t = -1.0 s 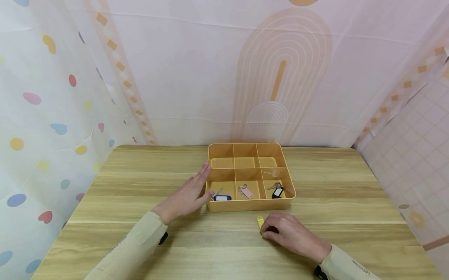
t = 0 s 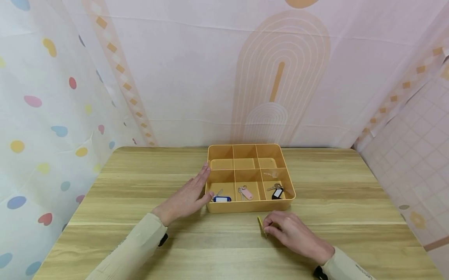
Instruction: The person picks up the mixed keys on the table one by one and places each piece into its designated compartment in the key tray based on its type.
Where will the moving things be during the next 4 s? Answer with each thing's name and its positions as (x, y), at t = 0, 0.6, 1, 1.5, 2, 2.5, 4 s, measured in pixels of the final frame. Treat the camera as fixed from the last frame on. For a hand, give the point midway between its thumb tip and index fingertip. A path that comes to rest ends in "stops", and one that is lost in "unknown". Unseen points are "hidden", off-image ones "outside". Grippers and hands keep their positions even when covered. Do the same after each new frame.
key with yellow tag: (262, 226) (263, 232) (262, 228) (259, 225) (261, 213) (259, 202) (258, 154)
right hand: (254, 230) (255, 226) (254, 221) (252, 218) (254, 208) (253, 195) (250, 145)

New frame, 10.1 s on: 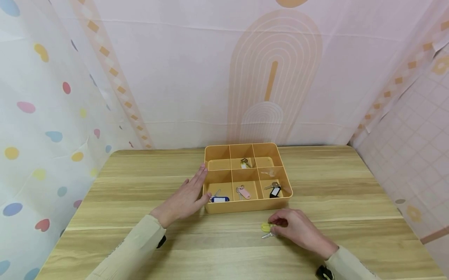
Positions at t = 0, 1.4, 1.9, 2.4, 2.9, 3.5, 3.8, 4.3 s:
silver key with yellow tag: (267, 230) (269, 226) (269, 225) (268, 217) (266, 209) (263, 203) (261, 198) (263, 185)
right hand: (258, 224) (262, 219) (261, 218) (260, 211) (258, 204) (256, 197) (254, 192) (256, 180)

